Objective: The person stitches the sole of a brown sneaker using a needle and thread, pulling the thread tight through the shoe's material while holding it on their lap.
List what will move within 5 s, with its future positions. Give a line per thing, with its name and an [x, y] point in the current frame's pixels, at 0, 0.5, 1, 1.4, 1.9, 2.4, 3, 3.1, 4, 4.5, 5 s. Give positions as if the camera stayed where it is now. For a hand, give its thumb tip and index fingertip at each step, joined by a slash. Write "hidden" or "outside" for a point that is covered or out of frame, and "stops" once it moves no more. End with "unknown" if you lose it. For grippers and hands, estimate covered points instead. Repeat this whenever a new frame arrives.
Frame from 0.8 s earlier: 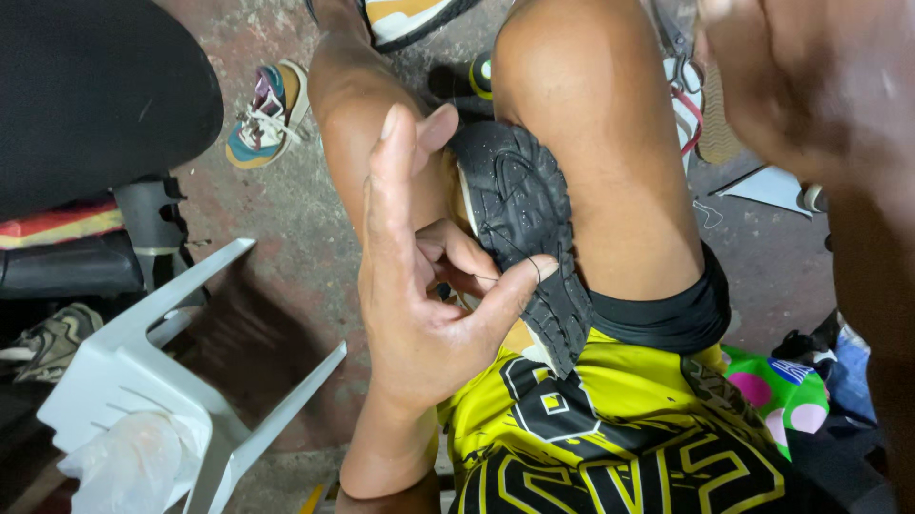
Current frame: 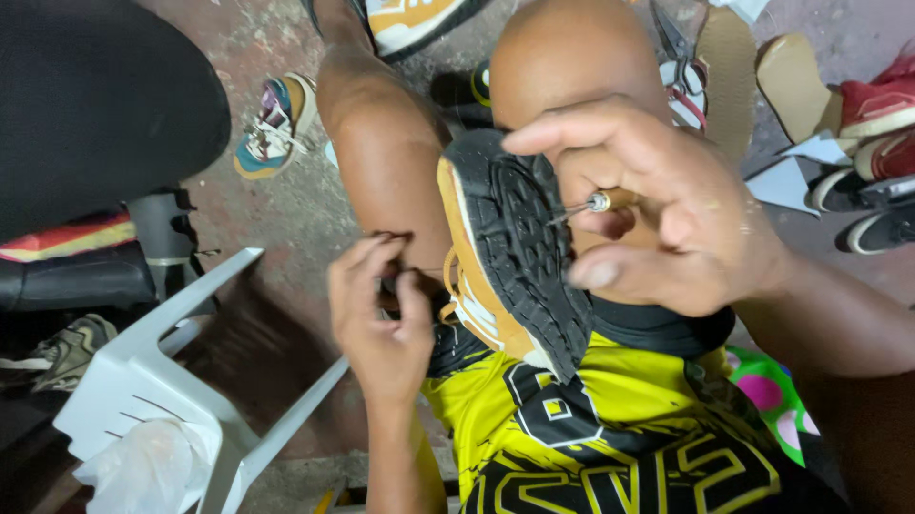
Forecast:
brown sneaker with black sole: [512, 257] [532, 245] [612, 189] [619, 190] [558, 215] [540, 224] [531, 213] [530, 214] [492, 263] stops
stitching awl with wooden handle: [600, 203] [617, 160] [746, 98] [756, 112] [636, 141] [603, 146] [584, 129] [577, 121] [606, 178] [531, 169] [506, 202]
black thread: [426, 271] [423, 254] [540, 69] [548, 68] [482, 107] [513, 112] [557, 119] hidden hidden hidden hidden
left hand: [413, 271]/[396, 240] [390, 305]/[378, 285] [439, 311]/[422, 252] [430, 314]/[430, 319] [445, 329]/[450, 341] [436, 378]/[437, 393] [433, 367]/[439, 348] [483, 339]/[490, 315] [471, 311]/[466, 283] [464, 301]/[476, 280] [457, 303]/[470, 280]
right hand: [568, 267]/[521, 142] [555, 204]/[541, 101] [680, 153]/[697, 37] [697, 160]/[712, 34] [578, 171]/[587, 70] [541, 182]/[532, 92] [531, 165]/[521, 93] [528, 170]/[512, 91] [589, 224]/[527, 106] [504, 198]/[503, 178] [506, 195]/[481, 173]

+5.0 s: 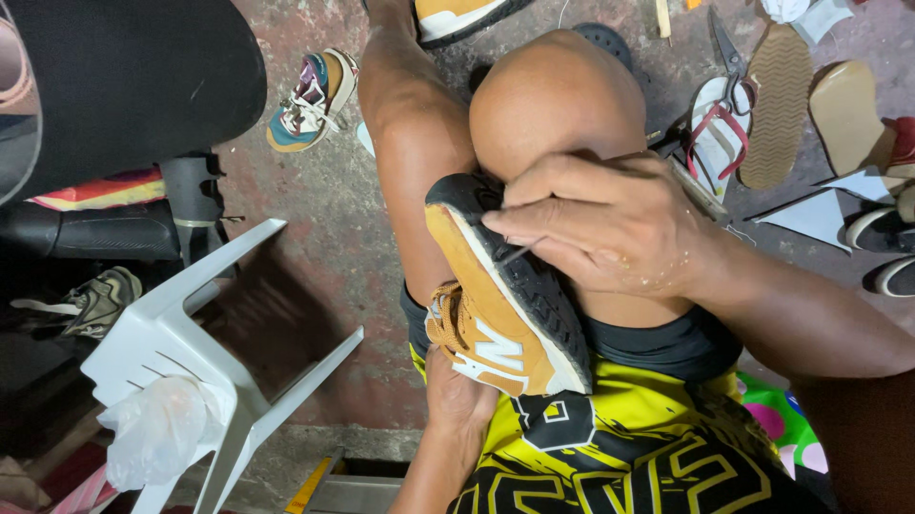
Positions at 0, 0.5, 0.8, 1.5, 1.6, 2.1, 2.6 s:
brown sneaker with black sole: [500, 290] [500, 291] [503, 291] [517, 318] [514, 319] [501, 299] [508, 305]
stitching awl with wooden handle: [526, 247] [588, 213] [649, 172] [681, 160] [686, 159] [706, 151] hidden
black thread: hidden [528, 251] [569, 222] [569, 211] [569, 210] [570, 204] [620, 242]
left hand: [466, 320]/[481, 297] [468, 320]/[480, 297] [471, 323]/[480, 298] [488, 344]/[492, 320] [481, 346]/[489, 324] [325, 320]/[304, 289] [501, 319]/[444, 172]
right hand: [527, 238]/[505, 218] [570, 246]/[578, 243] [607, 203]/[630, 216] [462, 291]/[479, 267] [466, 280]/[486, 261] [707, 126]/[691, 155] [725, 221]/[691, 199]

